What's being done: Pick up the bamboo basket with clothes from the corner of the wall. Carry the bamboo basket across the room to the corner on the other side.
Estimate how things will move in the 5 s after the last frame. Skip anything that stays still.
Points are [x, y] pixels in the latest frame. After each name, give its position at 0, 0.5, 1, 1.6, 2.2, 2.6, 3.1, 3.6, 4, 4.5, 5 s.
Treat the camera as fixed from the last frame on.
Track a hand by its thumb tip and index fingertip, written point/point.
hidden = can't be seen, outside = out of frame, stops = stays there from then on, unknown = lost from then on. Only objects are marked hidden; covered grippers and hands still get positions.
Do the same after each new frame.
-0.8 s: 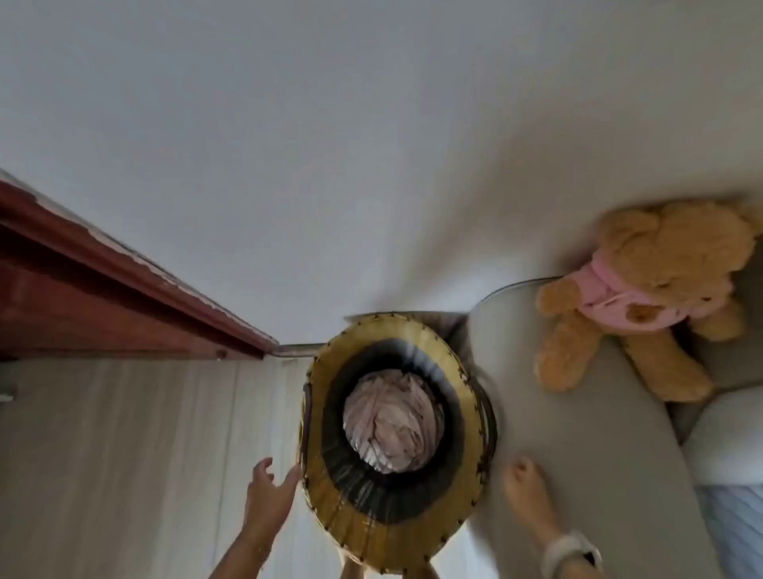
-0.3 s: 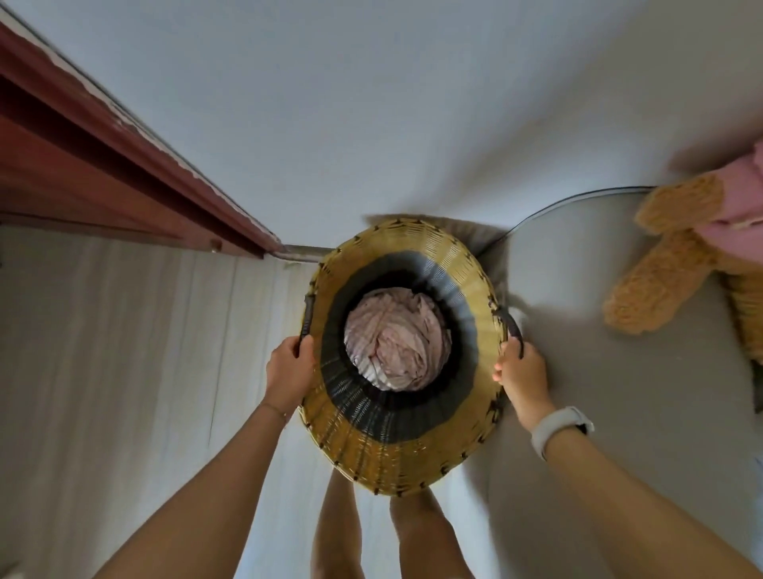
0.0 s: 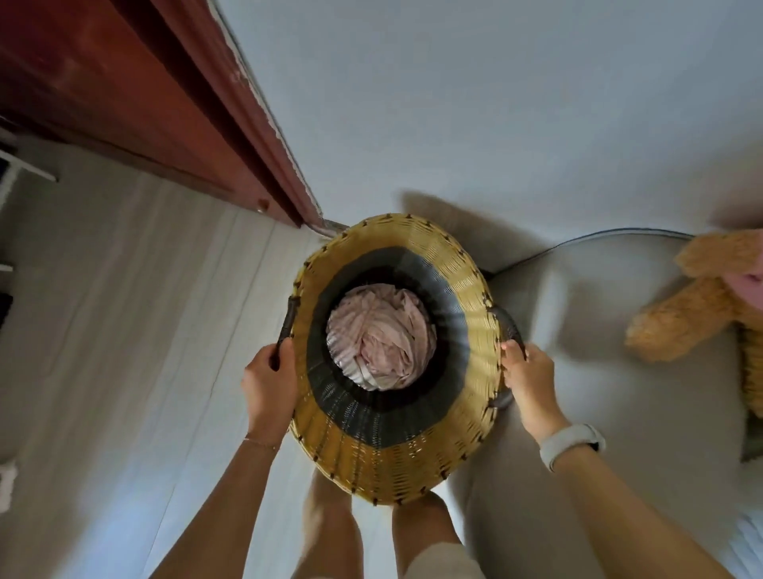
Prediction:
woven bamboo basket with pink clothes: [393, 356] [231, 459] outside outside outside outside hidden hidden hidden hidden hidden
left hand: [284, 335]/[293, 346] [56, 544]/[110, 556] outside outside outside outside unknown
right hand: [506, 341]/[496, 357] [362, 371]/[364, 401] outside outside outside unknown

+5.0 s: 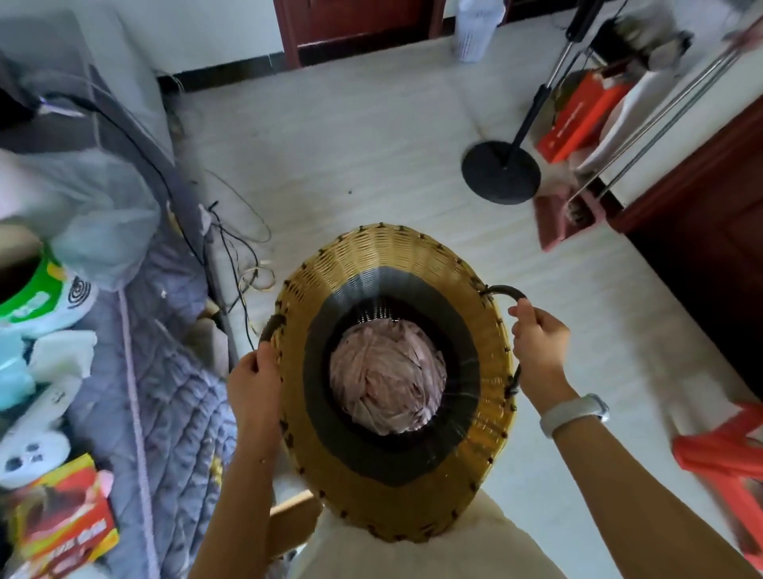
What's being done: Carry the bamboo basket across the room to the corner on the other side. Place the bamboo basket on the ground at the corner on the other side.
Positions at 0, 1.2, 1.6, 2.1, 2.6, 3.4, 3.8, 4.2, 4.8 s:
woven bamboo basket with pink clothes: [393, 381] [278, 37] outside outside outside outside outside outside [202, 21]
left hand: [264, 339]/[282, 359] [191, 24]/[208, 29] outside outside outside outside outside [154, 4]/[154, 11] [150, 19]/[152, 28]
right hand: [523, 296]/[504, 306] outside/[346, 11] outside outside outside outside outside outside [249, 17]/[255, 23]

